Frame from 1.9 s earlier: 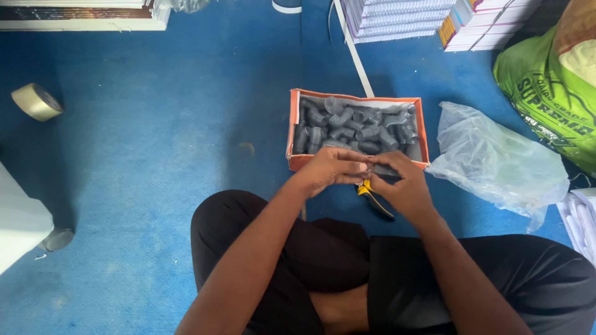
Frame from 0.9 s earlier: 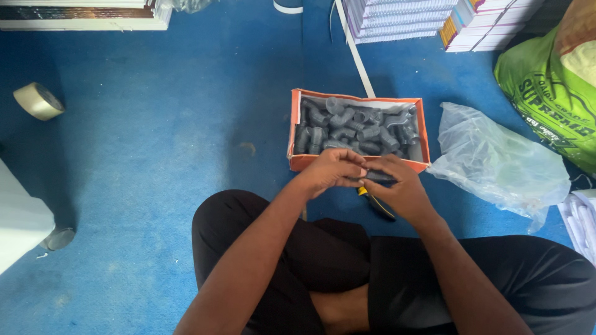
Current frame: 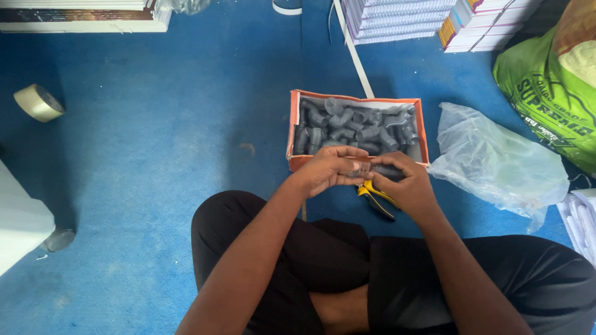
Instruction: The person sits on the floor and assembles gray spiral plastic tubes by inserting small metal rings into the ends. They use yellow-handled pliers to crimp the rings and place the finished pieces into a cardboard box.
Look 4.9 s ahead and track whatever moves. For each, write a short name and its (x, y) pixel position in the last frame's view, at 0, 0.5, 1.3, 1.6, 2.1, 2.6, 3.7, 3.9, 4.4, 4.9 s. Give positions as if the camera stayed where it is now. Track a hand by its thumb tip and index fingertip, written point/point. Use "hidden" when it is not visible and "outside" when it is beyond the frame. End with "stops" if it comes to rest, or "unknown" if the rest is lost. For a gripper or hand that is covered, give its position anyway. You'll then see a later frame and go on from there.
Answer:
short gray spiral tube: (382, 170) (377, 174) (381, 172) (382, 170) (376, 176) (377, 175) (382, 173) (367, 157) (357, 134) (350, 131)
left hand: (358, 165)/(367, 156) (362, 169)/(366, 160) (362, 165)/(369, 156) (361, 165)/(370, 155) (364, 171)/(369, 160) (364, 171)/(369, 161) (365, 171)/(369, 170) (358, 157)/(361, 155) (342, 136)/(345, 136) (339, 133)/(342, 135)
right hand: (372, 177)/(374, 161) (364, 185)/(365, 166) (369, 181)/(370, 165) (372, 179)/(373, 164) (366, 188)/(365, 168) (365, 186)/(365, 168) (373, 182)/(368, 162) (382, 164)/(391, 146) (367, 208)/(383, 205) (375, 214)/(379, 199)

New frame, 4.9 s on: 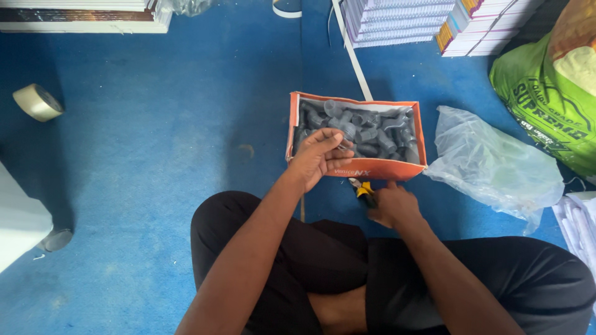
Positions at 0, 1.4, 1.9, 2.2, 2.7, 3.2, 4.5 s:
short gray spiral tube: (348, 133) (356, 137) (360, 138) (361, 139) (360, 141) hidden hidden
yellow-handled pliers: (365, 190) (368, 176) (364, 176) (364, 176) (362, 176) (360, 177) (363, 199)
left hand: (337, 135)/(341, 137) (344, 142)/(348, 140) (344, 143)/(348, 139) (343, 144)/(350, 139) (340, 147)/(349, 141) (335, 150)/(343, 143) (260, 121)/(260, 114)
right hand: (372, 216)/(377, 201) (381, 178)/(382, 198) (364, 182)/(363, 192) (360, 179)/(365, 192) (357, 181)/(362, 191) (354, 186)/(357, 195) (392, 184)/(396, 182)

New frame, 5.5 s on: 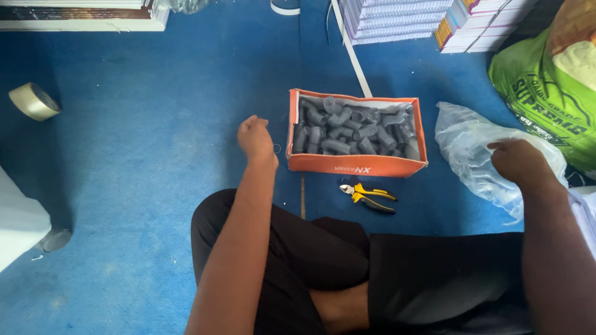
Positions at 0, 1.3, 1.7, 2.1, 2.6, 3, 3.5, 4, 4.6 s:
long gray spiral coil: hidden hidden (462, 156) (449, 153) (431, 123) (386, 158) (355, 151) (314, 136) (303, 144)
clear plastic bag: (489, 158) (495, 154) (490, 172) (490, 172) (490, 172) (490, 172) (490, 172) (489, 162) (489, 158)
left hand: (264, 121)/(258, 115) (271, 120)/(269, 114) (273, 118)/(274, 111) (302, 110)/(305, 104) (422, 185)/(407, 129) (399, 139)/(400, 135) (379, 90)/(377, 89) (321, 31)/(322, 35) (332, 47)/(332, 60)
right hand: (494, 149)/(482, 144) (462, 191)/(460, 170) (464, 165)/(466, 146) (479, 124)/(472, 109) (493, 48)/(482, 43) (436, 124)/(430, 116) (417, 205)/(422, 200) (418, 191)/(421, 163) (426, 188)/(416, 175)

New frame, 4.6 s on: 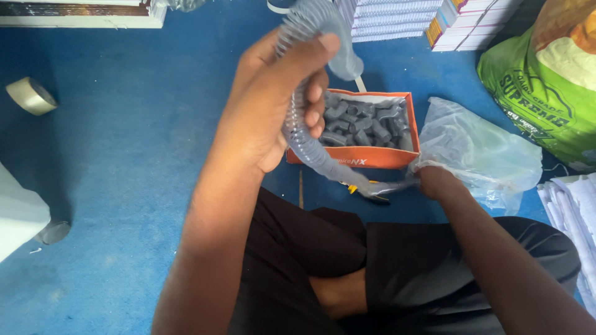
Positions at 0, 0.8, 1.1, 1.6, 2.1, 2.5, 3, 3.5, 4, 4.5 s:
long gray spiral coil: (300, 140) (322, 182) (327, 186) (330, 170) (309, 158) (317, 161) (324, 167) (313, 163) (323, 171) (334, 196)
left hand: (329, 39)/(329, 53) (335, 172)/(326, 158) (342, 196)/(349, 150) (337, 148)/(347, 139) (310, 130)/(317, 119) (321, 148)/(324, 125) (343, 153)/(347, 137) (321, 132)/(326, 123) (324, 162)/(324, 143) (342, 180)/(344, 149)
right hand: (419, 184)/(410, 171) (374, 179)/(380, 167) (352, 178)/(359, 166) (367, 185)/(359, 154) (388, 179)/(397, 164) (382, 151)/(384, 125) (357, 152)/(350, 106) (369, 197)/(371, 179) (370, 160)/(371, 154) (350, 158)/(352, 137)

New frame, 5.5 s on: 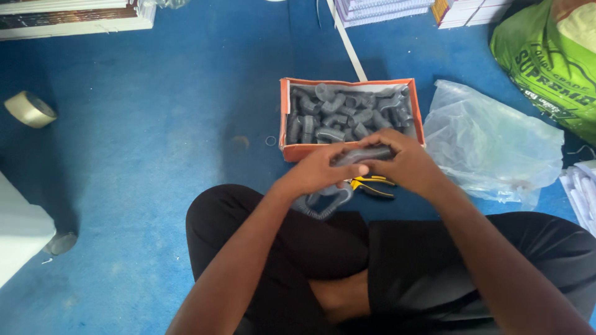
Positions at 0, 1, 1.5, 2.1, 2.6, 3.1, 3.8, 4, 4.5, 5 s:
left hand: (363, 171)/(359, 151) (361, 157)/(359, 146) (357, 159)/(360, 154) (347, 157)/(353, 152) (353, 152)/(355, 153) (357, 158)/(358, 160) (349, 161)/(355, 160) (352, 155)/(355, 157) (359, 162)/(359, 164) (357, 160)/(362, 158)
right hand: (363, 165)/(363, 143) (368, 159)/(365, 151) (370, 164)/(365, 160) (372, 159)/(366, 160) (357, 167)/(362, 159) (358, 168)/(357, 151) (367, 165)/(368, 154) (365, 163)/(365, 150) (359, 173)/(356, 156) (362, 165)/(360, 149)

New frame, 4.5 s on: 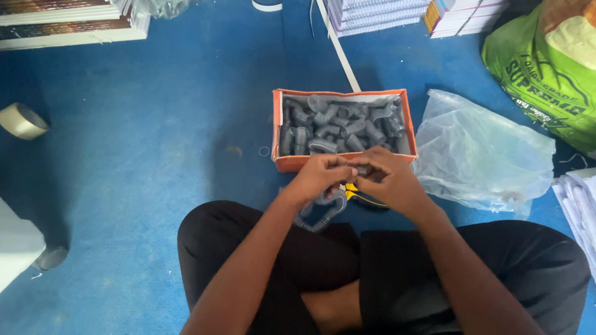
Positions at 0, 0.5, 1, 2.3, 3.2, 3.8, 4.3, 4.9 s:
right hand: (354, 181)/(351, 164) (357, 174)/(355, 158) (362, 174)/(357, 157) (362, 179)/(359, 160) (354, 184)/(348, 156) (356, 182)/(352, 162) (365, 174)/(363, 156) (353, 183)/(350, 158)

